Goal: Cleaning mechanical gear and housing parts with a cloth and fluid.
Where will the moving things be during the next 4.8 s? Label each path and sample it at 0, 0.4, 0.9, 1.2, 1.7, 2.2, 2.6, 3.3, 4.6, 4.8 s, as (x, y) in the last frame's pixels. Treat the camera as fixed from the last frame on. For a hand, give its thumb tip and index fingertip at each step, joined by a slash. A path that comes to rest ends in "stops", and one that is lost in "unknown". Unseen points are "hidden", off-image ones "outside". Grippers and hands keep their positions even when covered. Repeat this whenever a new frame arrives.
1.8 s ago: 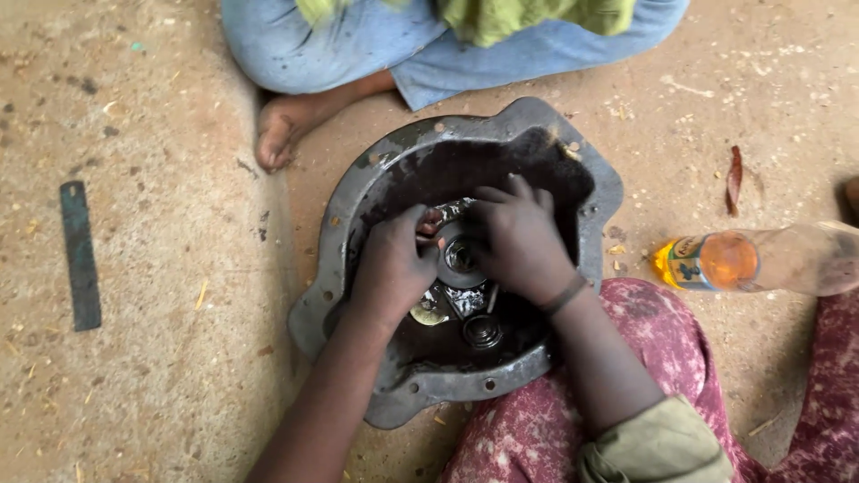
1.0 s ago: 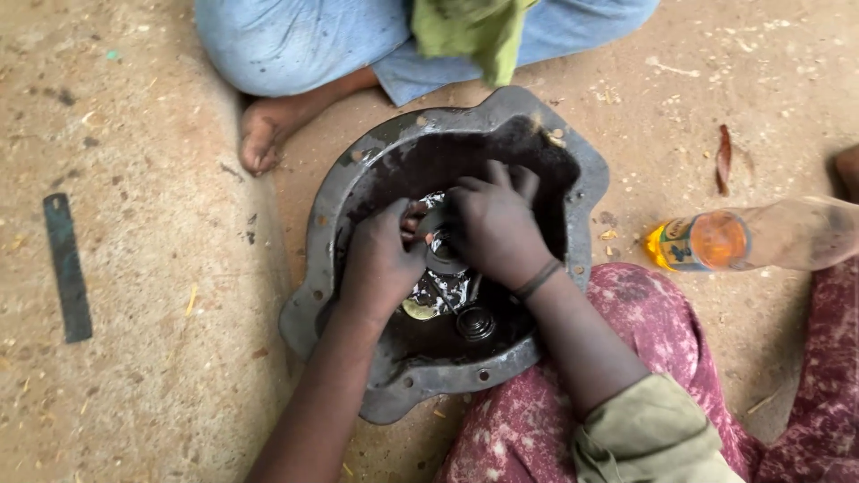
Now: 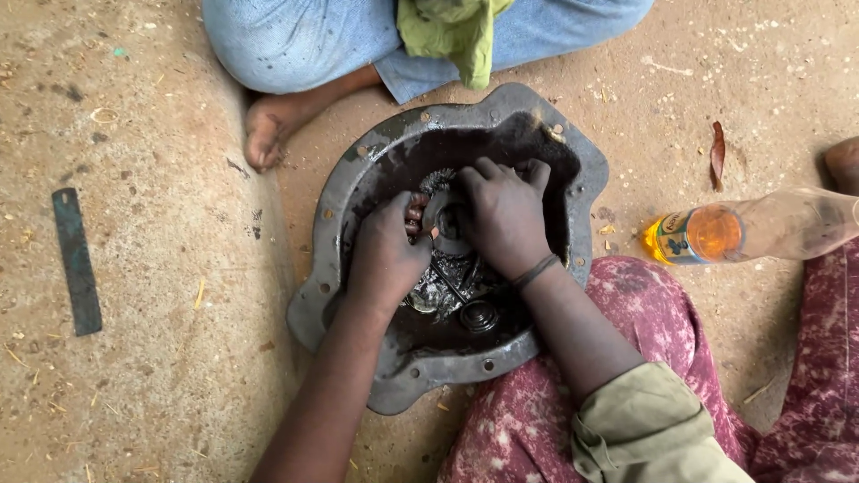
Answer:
round dark metal gear: (450, 223) (448, 224) (449, 232) (453, 233) (452, 237) (454, 237) (454, 242) (452, 228) (450, 243) (447, 241)
grimy toothbrush: hidden hidden (503, 219) (513, 214) (512, 219) (513, 227) (513, 226) (513, 223) (470, 252) (463, 257)
left hand: (430, 233)/(425, 209) (435, 236)/(429, 208) (435, 267)/(439, 202) (433, 268)/(432, 201) (422, 249)/(410, 195) (428, 230)/(422, 209) (427, 230)/(420, 212) (426, 236)/(424, 213) (413, 232)/(421, 218) (411, 236)/(421, 218)
right hand: (462, 210)/(462, 184) (466, 234)/(469, 217) (476, 261)/(466, 208) (464, 273)/(455, 201) (471, 271)/(463, 209) (464, 261)/(454, 216) (459, 268)/(448, 219) (464, 254)/(452, 214) (517, 257)/(518, 249) (478, 269)/(469, 256)

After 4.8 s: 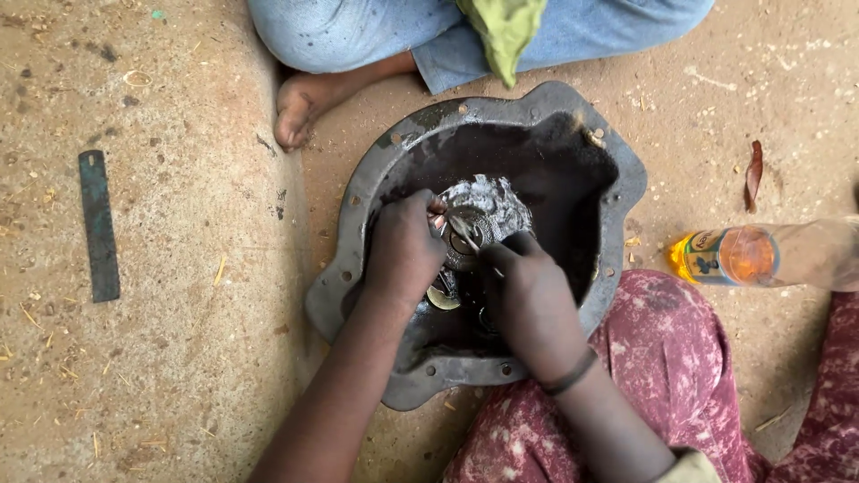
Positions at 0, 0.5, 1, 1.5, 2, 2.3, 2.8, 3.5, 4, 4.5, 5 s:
grimy toothbrush: (482, 254) (476, 259) (489, 265) (530, 269) (521, 275) (502, 252) (527, 253) hidden hidden (489, 275) (476, 273)
left hand: (428, 228)/(440, 210) (430, 220)/(436, 193) (438, 205)/(427, 191) (439, 203)/(437, 209) (442, 205)/(440, 218) (445, 205)/(442, 218) (444, 205)/(443, 219) (451, 199)/(444, 220) (458, 231)/(445, 209) (438, 241)/(451, 212) (430, 234)/(445, 211)
right hand: (497, 267)/(488, 253) (479, 275)/(469, 256) (489, 276)/(479, 252) (528, 286)/(525, 276) (525, 289)/(524, 278) (496, 261)/(489, 248) (526, 262)/(529, 252) (497, 281)/(486, 266) (554, 286)/(550, 280) (495, 284)/(491, 263) (493, 282)/(486, 261)

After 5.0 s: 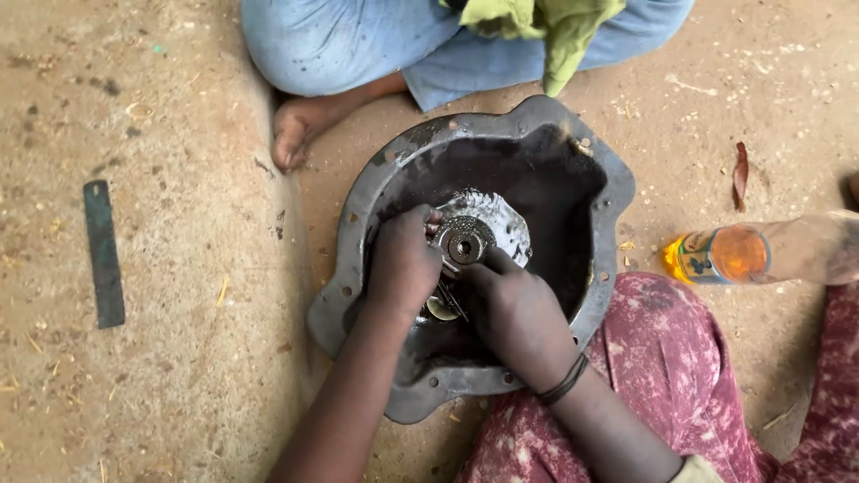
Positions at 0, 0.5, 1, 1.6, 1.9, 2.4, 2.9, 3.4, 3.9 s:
round dark metal gear: (463, 246) (475, 242) (468, 246) (463, 222) (466, 222) (461, 222) stops
grimy toothbrush: (470, 278) (498, 274) (553, 260) (534, 283) (504, 279) (498, 259) (476, 268) (482, 262) hidden
left hand: (425, 241)/(438, 217) (428, 243)/(443, 218) (469, 282)/(463, 203) (472, 241)/(447, 237) (445, 215)/(442, 228) (444, 213)/(439, 210) (456, 217)/(443, 211) (450, 216)/(439, 202) (459, 225)/(440, 197)
right hand: (487, 285)/(479, 265) (496, 277)/(493, 262) (557, 271)/(558, 261) (542, 313)/(544, 305) (532, 305)/(528, 308) (500, 280)/(496, 261) (500, 285)/(493, 267) (487, 281)/(480, 262) (523, 299)/(522, 288)

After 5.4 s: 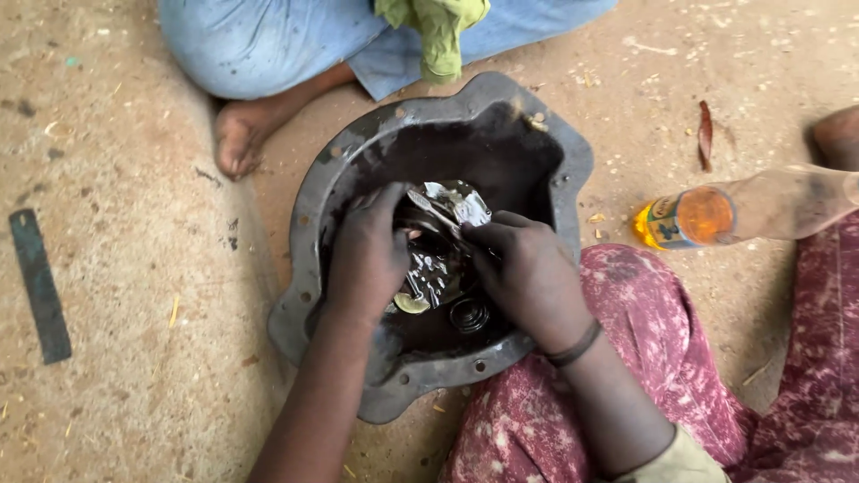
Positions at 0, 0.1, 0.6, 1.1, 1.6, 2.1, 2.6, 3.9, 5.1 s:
round dark metal gear: (423, 228) (421, 228) (432, 216) (428, 221) (420, 216) (428, 218) (422, 222) (431, 206) (431, 216)
grimy toothbrush: (455, 229) (474, 247) (443, 249) (452, 246) (474, 244) (486, 243) (471, 252) (478, 269) (478, 269)
plastic Kinley bottle of amber fluid: (742, 211) (742, 211) (742, 211) (742, 211) (742, 211) (742, 211) (742, 211) (742, 211) (703, 238)
left hand: (403, 233)/(408, 184) (402, 232)/(404, 183) (429, 241)/(405, 191) (428, 240)/(418, 187) (428, 241)/(414, 178) (432, 243)/(413, 176) (426, 239)/(410, 183) (447, 226)/(433, 187) (427, 241)/(421, 195)
right hand: (476, 256)/(472, 237) (492, 266)/(488, 247) (466, 271)/(460, 252) (468, 272)/(465, 254) (468, 261)/(467, 244) (489, 256)/(490, 241) (472, 273)/(471, 254) (794, 267)/(713, 175) (572, 241)/(632, 186)

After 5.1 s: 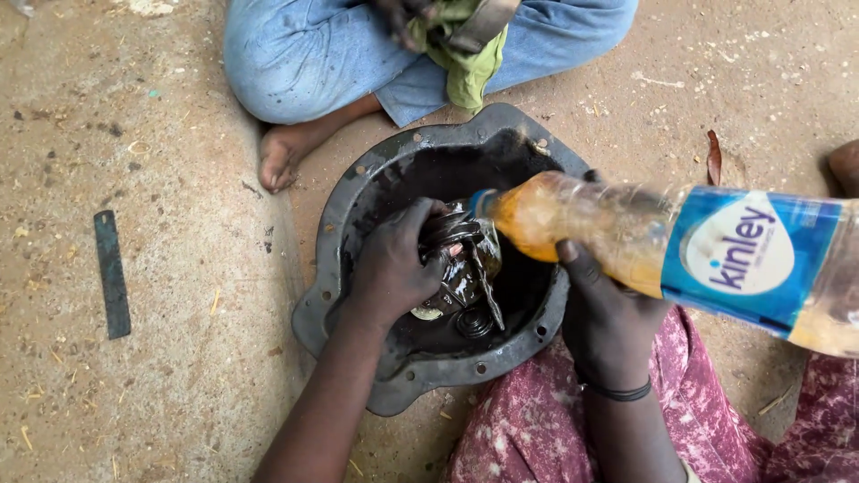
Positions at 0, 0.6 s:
left hand: (445, 254)/(441, 212) (464, 249)/(448, 212)
right hand: (569, 248)/(625, 202) (542, 262)/(576, 224)

